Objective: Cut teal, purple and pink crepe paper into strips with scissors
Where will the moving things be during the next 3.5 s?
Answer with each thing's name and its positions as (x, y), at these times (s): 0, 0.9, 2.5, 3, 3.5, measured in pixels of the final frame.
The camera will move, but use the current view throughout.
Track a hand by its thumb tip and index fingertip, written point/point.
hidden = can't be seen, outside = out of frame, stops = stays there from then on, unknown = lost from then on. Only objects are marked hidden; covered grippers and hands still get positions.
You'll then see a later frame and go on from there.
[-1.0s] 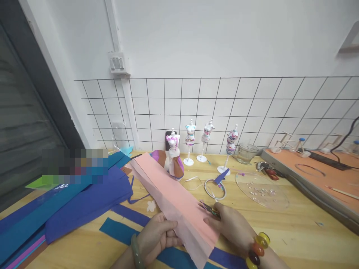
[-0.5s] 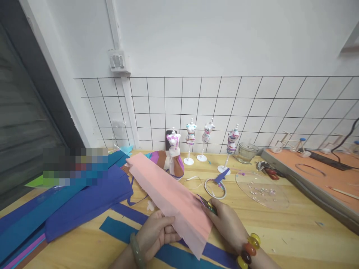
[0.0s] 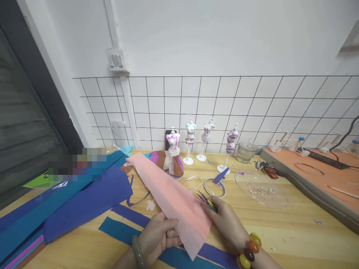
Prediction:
yellow-handled snip scissors: (208, 203) (210, 259) hidden hidden (222, 253)
left hand: (180, 219)/(182, 214) (182, 219)/(184, 216) (199, 249)/(193, 257) (203, 266)/(205, 237) (203, 260)/(201, 268)
right hand: (203, 202)/(206, 211) (201, 240)/(192, 231) unknown

